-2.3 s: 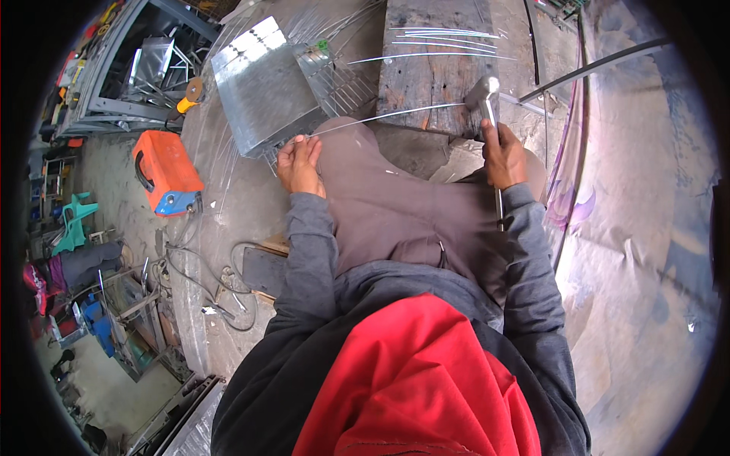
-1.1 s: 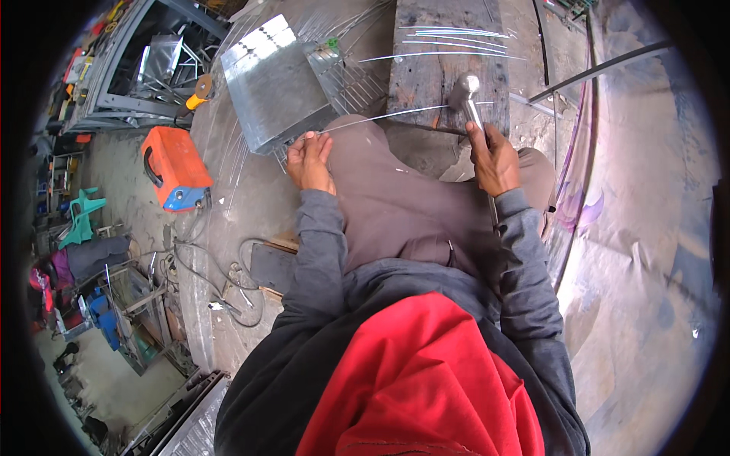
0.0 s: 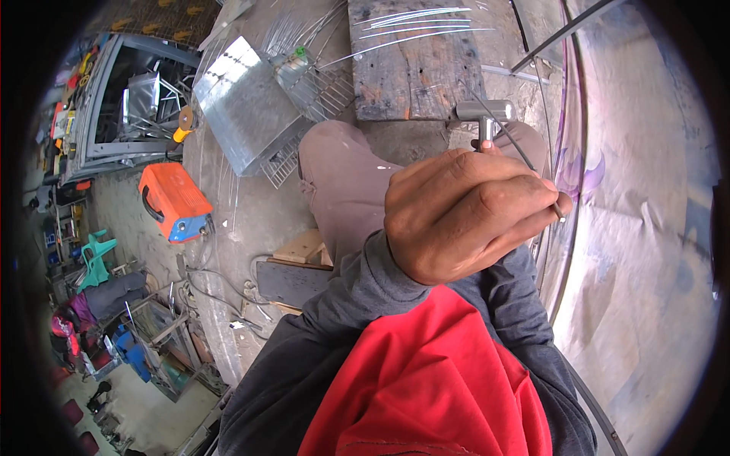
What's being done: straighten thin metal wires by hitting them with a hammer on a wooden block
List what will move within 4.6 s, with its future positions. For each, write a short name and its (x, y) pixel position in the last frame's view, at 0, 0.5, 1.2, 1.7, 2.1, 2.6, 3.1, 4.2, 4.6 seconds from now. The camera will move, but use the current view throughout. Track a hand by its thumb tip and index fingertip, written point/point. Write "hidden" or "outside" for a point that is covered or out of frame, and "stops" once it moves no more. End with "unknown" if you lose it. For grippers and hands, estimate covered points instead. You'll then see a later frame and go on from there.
steel hammer: (485, 129) (485, 128) (484, 141) (484, 139) (485, 138) (483, 104) (477, 96) (444, 112) (428, 108)
thin metal wire: (514, 145) (519, 141) (380, 82) (367, 109) stops
left hand: (541, 203)/(543, 189) (541, 182)/(544, 175) (348, 92)/(303, 91) (279, 154)/(277, 158) (286, 150)/(284, 153) (290, 148)/(289, 152) stops
right hand: (491, 145)/(478, 150) (488, 144)/(467, 154) (487, 142)/(469, 148) (487, 141)/(470, 148) (486, 139)/(471, 147) (476, 105)/(484, 105) (468, 100)/(473, 102) (438, 122)/(445, 125) (423, 120)/(430, 121)

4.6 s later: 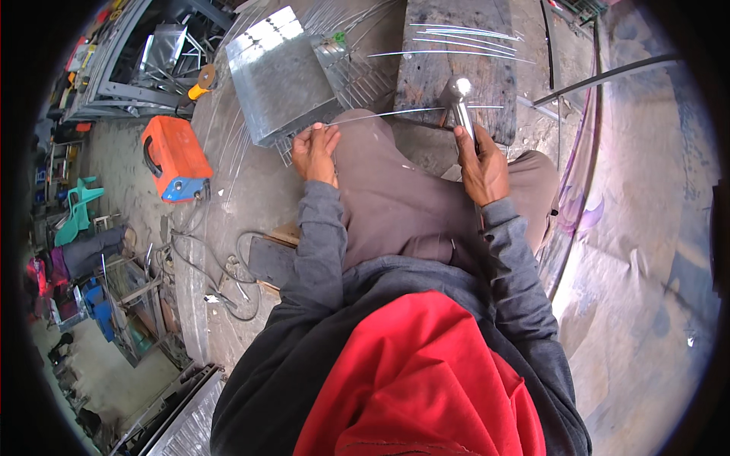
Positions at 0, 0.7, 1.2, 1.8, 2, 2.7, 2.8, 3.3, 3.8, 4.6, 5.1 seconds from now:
steel hammer: (465, 122) (509, 161) (515, 158) (516, 157) (515, 156) (514, 155) (515, 156) (516, 158) (511, 170) stops
thin metal wire: (404, 111) (408, 113) (547, 175) (559, 177) (559, 177) (559, 174) (560, 173) (560, 176) (501, 109) (446, 65) (469, 73)
left hand: (320, 124)/(316, 128) (322, 135)/(310, 135) (558, 231)/(575, 209) (582, 230)/(579, 215) (585, 226)/(581, 212) (587, 219)/(586, 204) (585, 219)/(586, 205) (578, 228)/(576, 205) (523, 170)/(518, 128) (415, 59)/(412, 72) (429, 78)/(428, 71)
right hand: (461, 132)/(463, 134) (503, 161)/(495, 168) (522, 179)/(510, 181) (507, 169)/(495, 167) (505, 169)/(495, 167) (505, 170)/(495, 169) (505, 171)/(496, 169) (509, 173)/(507, 169) (510, 170)/(502, 175) stops

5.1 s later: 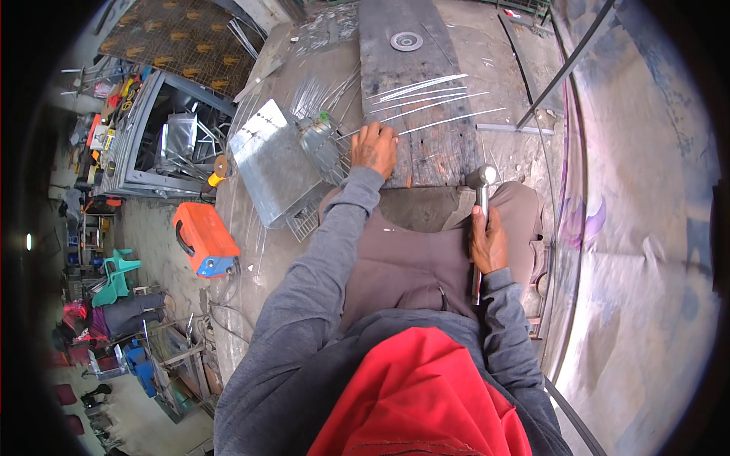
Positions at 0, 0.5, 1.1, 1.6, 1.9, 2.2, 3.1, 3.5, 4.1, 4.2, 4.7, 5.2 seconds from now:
steel hammer: (481, 205) (481, 207) (492, 206) (505, 196) (507, 195) (510, 200) (520, 204) (519, 210) (498, 219) (488, 219) (420, 130) (385, 165)
thin metal wire: (431, 124) (423, 122) (422, 109) hidden hidden hidden hidden hidden hidden hidden hidden hidden
bunch of thin metal wires: (420, 89) (420, 89) (421, 92) (426, 98) (423, 101) (420, 102) (415, 104) (414, 103) (369, 140) (345, 166) (351, 202) (347, 206)
left hand: (395, 142)/(393, 135) (380, 134)/(378, 126) (382, 123)/(370, 104) (411, 108)/(404, 95) (405, 109)/(399, 102) (403, 112)/(393, 104) (403, 124)/(393, 112) (404, 121)/(390, 112) (363, 145)/(376, 152) (341, 174)/(357, 170) (359, 214)/(365, 199) (353, 215)/(361, 203)
right hand: (478, 209)/(478, 212) (477, 210)/(477, 214) (476, 210)/(478, 211) (475, 213)/(478, 212) (475, 213)/(477, 210) (473, 212)/(475, 210) (470, 212)/(473, 210) (470, 210)/(473, 209) (473, 208)/(476, 207) (473, 208)/(475, 209) (449, 138)/(459, 116) (447, 174)/(455, 154)

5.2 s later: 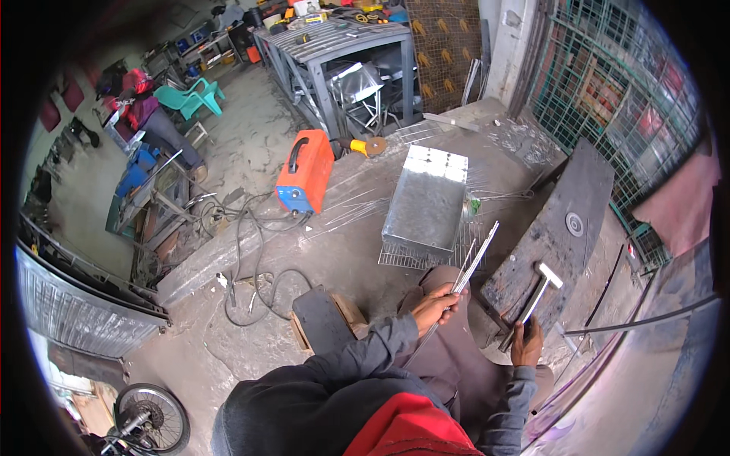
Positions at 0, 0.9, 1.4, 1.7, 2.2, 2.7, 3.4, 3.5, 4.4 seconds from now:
steel hammer: (534, 300) (570, 260) (570, 260) (570, 260) (570, 260) hidden hidden hidden hidden
bunch of thin metal wires: (459, 285) (440, 317) (456, 319) (442, 307) (386, 400) (374, 417) outside outside (250, 390)
left hand: (458, 295)/(466, 292) (445, 323)/(433, 318) (455, 328)/(436, 337) (436, 304)/(426, 323) (384, 399)/(385, 403) (367, 424)/(384, 426) outside outside (225, 385)/(262, 384)
right hand: (520, 324)/(533, 317) (523, 341)/(535, 327) (536, 349)/(532, 340) (585, 276)/(576, 271) (581, 245)/(571, 242) (481, 254)/(471, 252) (355, 277)/(355, 275) (349, 273)/(351, 271) (267, 169)/(274, 174)

